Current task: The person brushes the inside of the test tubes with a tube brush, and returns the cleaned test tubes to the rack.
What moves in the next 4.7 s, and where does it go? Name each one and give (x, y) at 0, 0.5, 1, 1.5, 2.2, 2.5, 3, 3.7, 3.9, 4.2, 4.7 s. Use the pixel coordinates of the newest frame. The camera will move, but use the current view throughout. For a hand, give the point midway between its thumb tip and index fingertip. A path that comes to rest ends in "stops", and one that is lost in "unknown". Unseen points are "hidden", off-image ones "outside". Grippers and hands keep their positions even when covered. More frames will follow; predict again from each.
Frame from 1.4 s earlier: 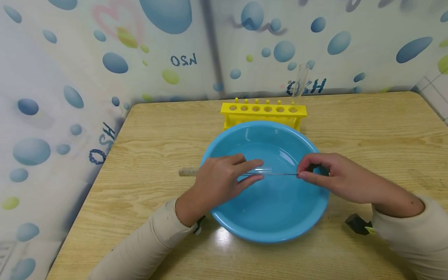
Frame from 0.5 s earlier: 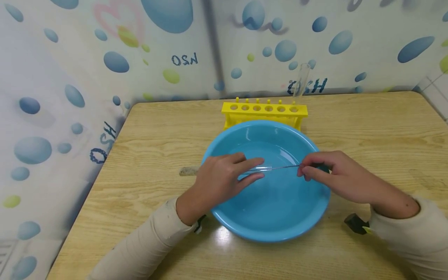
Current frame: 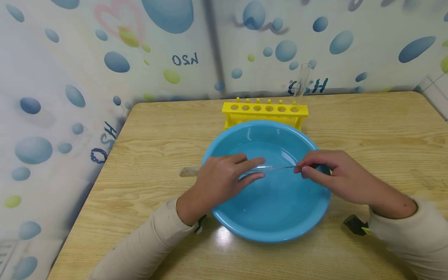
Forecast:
wire-handled tube brush: (248, 170) (247, 169) (249, 171) (252, 171) (262, 167) (268, 167) (284, 166) (294, 168) (291, 167) (284, 167) (279, 168)
right hand: (295, 170) (295, 170) (298, 175) (302, 176) (317, 169) (328, 167) (342, 165) (354, 165) (351, 163) (344, 162) (339, 163)

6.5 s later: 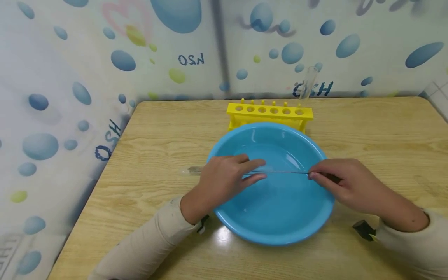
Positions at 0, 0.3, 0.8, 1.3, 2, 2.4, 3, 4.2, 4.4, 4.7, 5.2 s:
right hand: (306, 177) (299, 177) (296, 169) (299, 174) (300, 170) (296, 170) (295, 170) (296, 175) stops

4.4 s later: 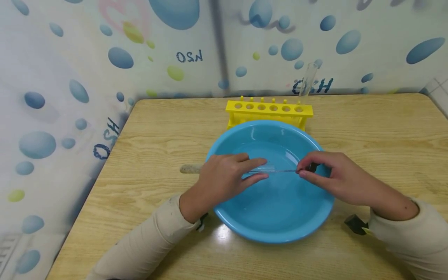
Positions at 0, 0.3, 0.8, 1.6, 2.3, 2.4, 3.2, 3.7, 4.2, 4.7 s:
clear glass test tube: (227, 170) (227, 170) (227, 169) (227, 168) (227, 168) (228, 169) (231, 170) (221, 165) (210, 167) (204, 168)
wire-handled tube brush: (248, 170) (248, 170) (248, 170) (247, 168) (248, 168) (249, 169) (251, 172) (256, 166) (260, 165) (273, 166)
left hand: (263, 172) (262, 172) (262, 171) (261, 170) (263, 171) (263, 172) (264, 176) (254, 167) (243, 169) (236, 171)
right hand: (295, 173) (295, 173) (296, 171) (294, 170) (295, 170) (296, 172) (299, 179) (312, 172) (319, 169) (332, 169)

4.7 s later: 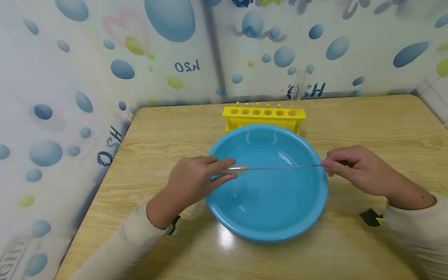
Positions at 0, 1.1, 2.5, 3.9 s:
clear glass test tube: (201, 171) (180, 171) (240, 71) (246, 97)
wire-handled tube brush: (266, 168) (283, 163) (283, 174) (283, 176)
left hand: (230, 173) (209, 168) (237, 57) (245, 87)
right hand: (321, 169) (344, 162) (324, 170) (322, 171)

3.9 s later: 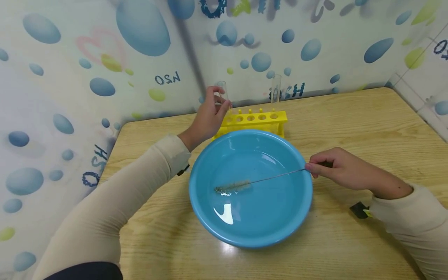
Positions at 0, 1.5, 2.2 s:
left hand: (223, 95) (274, 87) unknown

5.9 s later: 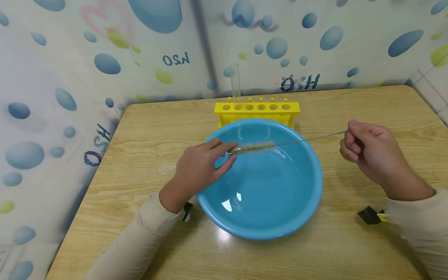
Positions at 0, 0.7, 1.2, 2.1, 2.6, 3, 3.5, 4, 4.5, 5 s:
clear glass test tube: (201, 159) (201, 159) (200, 160) (207, 155) (210, 156) (212, 156) (214, 158) stops
wire-handled tube brush: (292, 142) (280, 143) (270, 146) (268, 146) (260, 152) (254, 154) (243, 158) (238, 160) (236, 160) (236, 157)
left hand: (233, 153) (234, 155) (234, 155) (244, 152) (248, 155) (249, 157) (252, 161) (252, 162) (254, 163) (250, 159)
right hand: (348, 135) (334, 133) (321, 133) (319, 135) (309, 143) (300, 148) (287, 158) (281, 165) (278, 168) (288, 159)

